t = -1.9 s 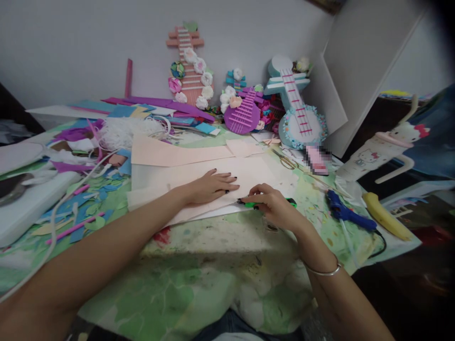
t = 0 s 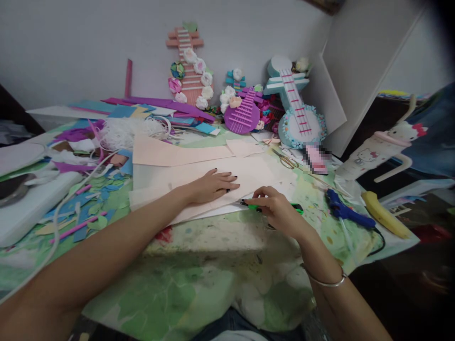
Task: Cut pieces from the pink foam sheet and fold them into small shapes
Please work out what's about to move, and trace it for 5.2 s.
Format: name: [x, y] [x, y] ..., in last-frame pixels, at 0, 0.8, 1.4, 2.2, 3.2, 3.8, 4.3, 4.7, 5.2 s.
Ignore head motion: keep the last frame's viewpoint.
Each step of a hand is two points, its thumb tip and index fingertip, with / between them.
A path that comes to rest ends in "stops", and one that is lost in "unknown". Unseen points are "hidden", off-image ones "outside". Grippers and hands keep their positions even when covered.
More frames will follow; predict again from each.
green and black utility knife: [266, 207] [261, 206] [260, 207] [263, 207] [255, 208] stops
right hand: [267, 208]/[242, 202] [262, 208]/[237, 204] [263, 209]/[236, 205] [264, 210]/[239, 205] [257, 209]/[231, 207] [257, 210]/[230, 208] [257, 211]/[229, 209] [261, 214]/[232, 211] [257, 213]/[229, 211]

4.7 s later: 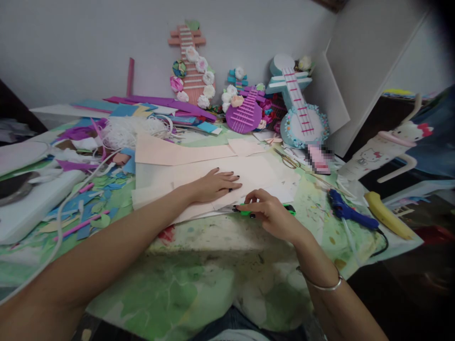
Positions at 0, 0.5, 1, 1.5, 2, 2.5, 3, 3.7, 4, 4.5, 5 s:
green and black utility knife: [259, 211] [258, 211] [266, 212] [277, 196] [267, 215] [256, 215] [253, 216] [251, 218] [250, 218] [249, 218] [253, 221]
large pink foam sheet: [213, 185] [213, 185] [213, 185] [223, 186] [219, 188] [224, 185] [226, 179] [229, 181] [232, 180] [230, 185] [219, 186]
left hand: [230, 189]/[242, 187] [230, 189]/[242, 186] [231, 187]/[244, 186] [245, 177]/[251, 164] [234, 182]/[234, 175] [244, 173]/[244, 167] [248, 172]/[248, 167] [246, 178]/[250, 173] [247, 178]/[250, 174] [246, 170]/[250, 165] [226, 148]/[225, 144]
right hand: [263, 214]/[235, 211] [259, 213]/[232, 210] [268, 215]/[241, 210] [289, 205]/[271, 188] [283, 225]/[254, 210] [275, 224]/[244, 207] [269, 227]/[238, 211] [264, 225]/[235, 212] [263, 226]/[235, 212] [263, 228]/[233, 212] [263, 228]/[241, 220]

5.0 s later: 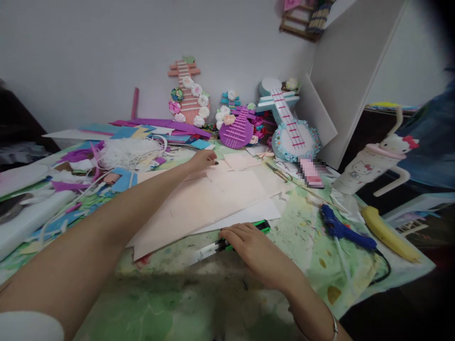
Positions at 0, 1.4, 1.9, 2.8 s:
green and black utility knife: [231, 242] [284, 218] stops
small pink foam piece: [240, 160] [240, 160] [229, 162] [243, 161]
right hand: [241, 250]/[219, 241] [287, 224]/[270, 203] stops

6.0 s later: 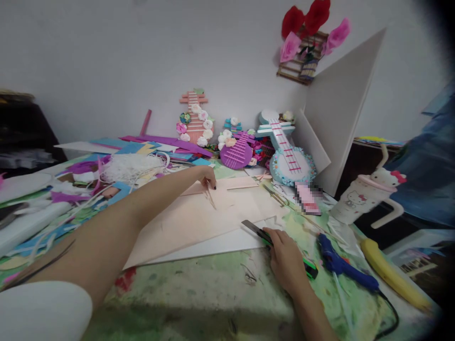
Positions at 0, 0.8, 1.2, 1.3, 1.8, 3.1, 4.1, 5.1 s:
green and black utility knife: [279, 247] [279, 248] [280, 246] [280, 247] [280, 248] [259, 225] [233, 227] [239, 210]
large pink foam sheet: [198, 222] [198, 222] [198, 222] [198, 222] [198, 222] [197, 214] [190, 215] [190, 218]
long pink foam strip: [181, 185] [181, 185] [181, 185] [181, 185] [181, 185] [201, 184] [188, 183] [189, 186]
small pink foam piece: [222, 195] [222, 200] [222, 201] [223, 200] [236, 194] [228, 186] stops
left hand: [225, 179]/[223, 179] [219, 193]/[216, 184] [227, 181]/[225, 180] [226, 182]/[224, 182] [230, 186]/[229, 177] [195, 182]/[193, 178] [195, 183]/[197, 181] [201, 253]/[220, 232]
right hand: [277, 247]/[263, 231] [277, 248]/[263, 231] [276, 247]/[264, 230] [276, 246]/[264, 230] [274, 246]/[264, 230] [258, 232]/[251, 222] [242, 232]/[221, 218] [243, 213]/[234, 208]

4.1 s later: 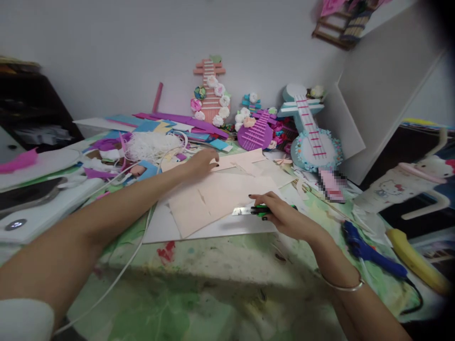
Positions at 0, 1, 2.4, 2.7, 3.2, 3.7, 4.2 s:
green and black utility knife: [263, 210] [265, 194] [269, 203] [267, 204] [263, 205] stops
left hand: [217, 165]/[218, 163] [233, 233]/[250, 214] [221, 201]/[227, 195] [233, 206]/[241, 198] [239, 206]/[246, 199] [238, 199]/[246, 196] [235, 197]/[244, 193]
right hand: [272, 215]/[251, 201] [270, 197]/[260, 192] [273, 204]/[255, 203] [272, 205]/[253, 204] [269, 207]/[250, 207] [269, 204]/[252, 205] [268, 205]/[247, 205]

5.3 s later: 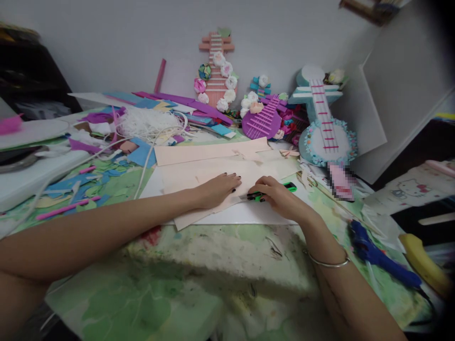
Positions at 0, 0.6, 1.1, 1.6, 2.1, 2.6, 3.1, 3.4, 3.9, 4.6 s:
left hand: [236, 189]/[241, 189] [237, 189]/[242, 189] [236, 188]/[242, 188] [236, 188]/[242, 188] [237, 188]/[243, 188] [237, 188]/[243, 188] [233, 188]/[244, 178] [226, 195]/[241, 179] [227, 197]/[242, 184] [227, 196]/[241, 183]

